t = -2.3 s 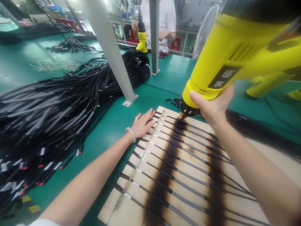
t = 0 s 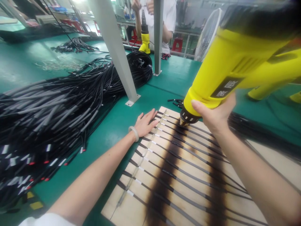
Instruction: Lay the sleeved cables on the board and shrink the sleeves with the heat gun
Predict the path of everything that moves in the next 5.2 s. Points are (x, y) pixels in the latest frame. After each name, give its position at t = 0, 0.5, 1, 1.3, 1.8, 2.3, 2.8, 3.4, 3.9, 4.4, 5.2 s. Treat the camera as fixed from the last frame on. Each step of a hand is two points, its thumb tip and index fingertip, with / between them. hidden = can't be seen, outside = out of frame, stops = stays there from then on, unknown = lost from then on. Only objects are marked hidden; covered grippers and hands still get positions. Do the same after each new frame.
yellow heat gun: (230, 64) (230, 65) (229, 67) (224, 70) (223, 69) (233, 76) (234, 66) (242, 82) (238, 87) (234, 79) (227, 80)
right hand: (191, 103)/(215, 84) (189, 104)/(215, 83) (191, 104)/(215, 83) (188, 104)/(213, 83) (189, 99)/(211, 80) (194, 107)/(220, 87) (196, 100)/(222, 83) (198, 112)/(224, 94) (198, 115)/(219, 100) (193, 106)/(215, 91) (188, 110)/(208, 90)

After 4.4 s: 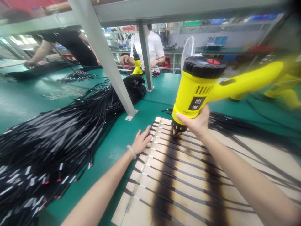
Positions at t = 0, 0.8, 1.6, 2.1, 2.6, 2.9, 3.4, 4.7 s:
yellow heat gun: (196, 92) (192, 93) (192, 94) (208, 98) (211, 103) (209, 102) (196, 101) (196, 102)
right hand: (175, 114)/(188, 101) (172, 116)/(183, 101) (172, 117)/(183, 102) (182, 121)/(199, 106) (183, 127)/(199, 110) (182, 127)/(198, 110) (173, 124)/(188, 110) (173, 125)/(188, 111)

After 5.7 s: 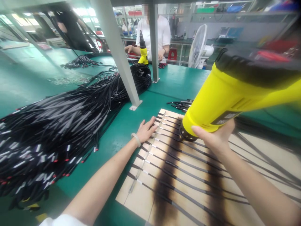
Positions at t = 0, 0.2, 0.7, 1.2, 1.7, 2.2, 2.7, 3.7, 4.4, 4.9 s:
yellow heat gun: (227, 97) (222, 95) (208, 96) (211, 96) (210, 98) (208, 98) (221, 102) (222, 99) (208, 88) (223, 98)
right hand: (189, 127)/(210, 107) (185, 125)/(203, 107) (178, 121)/(191, 108) (179, 122)/(194, 106) (181, 123)/(199, 104) (178, 123)/(196, 105) (188, 127)/(208, 111) (188, 122)/(205, 107) (182, 113)/(199, 97) (187, 125)/(203, 108)

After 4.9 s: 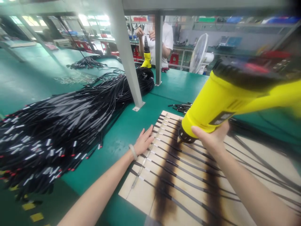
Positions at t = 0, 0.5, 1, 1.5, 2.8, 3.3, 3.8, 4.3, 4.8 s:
yellow heat gun: (220, 102) (228, 117) (222, 117) (226, 113) (206, 107) (212, 111) (206, 106) (212, 111) (220, 114)
left hand: (154, 135)/(154, 126) (147, 142)/(148, 132) (148, 144)/(150, 133) stops
right hand: (188, 124)/(202, 110) (194, 138)/(214, 123) (191, 138)/(211, 122) (192, 137)/(215, 119) (180, 134)/(198, 118) (179, 135)/(196, 118) (180, 133)/(198, 117) (182, 135)/(197, 118) (190, 139)/(211, 120)

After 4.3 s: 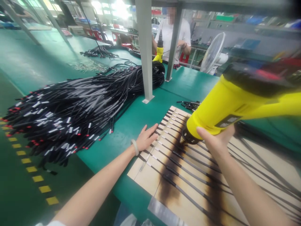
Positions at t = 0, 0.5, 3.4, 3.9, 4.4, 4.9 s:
yellow heat gun: (228, 104) (235, 107) hidden hidden (230, 107) (231, 102)
right hand: (194, 125)/(211, 110) (201, 129)/(224, 114) unknown

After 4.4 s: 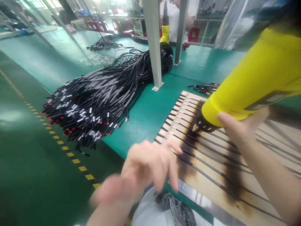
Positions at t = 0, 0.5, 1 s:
yellow heat gun: (258, 77) (262, 67) (274, 90)
left hand: (115, 176)/(161, 193) (162, 126)/(161, 114) (164, 129)/(165, 115)
right hand: (212, 109)/(244, 87) (213, 104)/(246, 84) (219, 121)/(244, 102)

